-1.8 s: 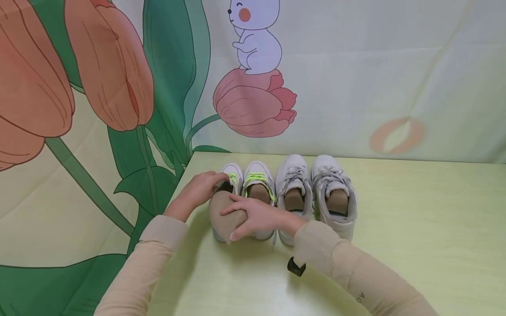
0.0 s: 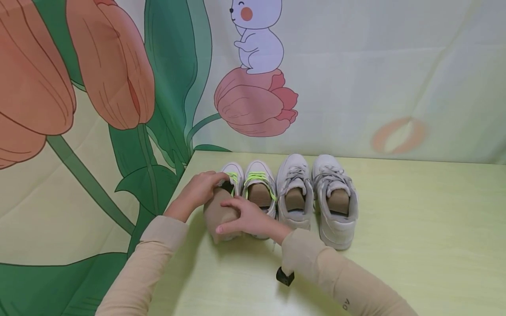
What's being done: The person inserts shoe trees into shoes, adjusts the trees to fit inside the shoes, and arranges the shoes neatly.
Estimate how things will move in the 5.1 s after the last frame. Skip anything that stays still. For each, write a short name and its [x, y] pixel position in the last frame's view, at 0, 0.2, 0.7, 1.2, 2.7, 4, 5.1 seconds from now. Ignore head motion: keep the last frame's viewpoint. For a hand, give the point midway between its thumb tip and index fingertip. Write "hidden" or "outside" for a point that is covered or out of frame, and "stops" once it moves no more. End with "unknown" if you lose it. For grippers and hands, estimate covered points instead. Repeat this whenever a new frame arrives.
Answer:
brown shoe tree: [221, 212] [221, 212] [223, 207] [223, 206] [223, 201] [222, 199] [228, 200]
white sneaker with neon green laces: [231, 182] [231, 181] [228, 199] [228, 200] [227, 205] stops
left hand: [220, 180] [220, 180] [220, 181] [221, 182] [215, 185] [223, 188] [229, 192]
right hand: [218, 209] [218, 207] [215, 203] [214, 198] [230, 183] [226, 177] [227, 181]

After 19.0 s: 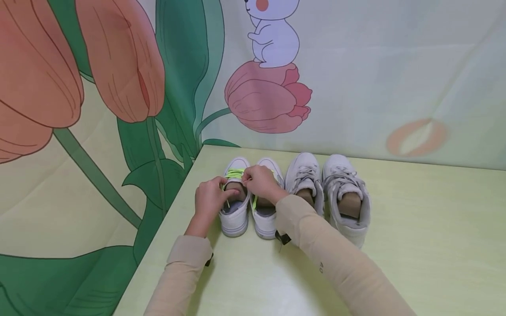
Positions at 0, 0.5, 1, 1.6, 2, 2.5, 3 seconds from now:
left hand: [230, 184] [229, 184] [220, 176] [231, 174] [236, 177] [237, 179] unknown
right hand: [241, 180] [240, 183] [242, 185] [262, 180] [264, 181] [262, 187] unknown

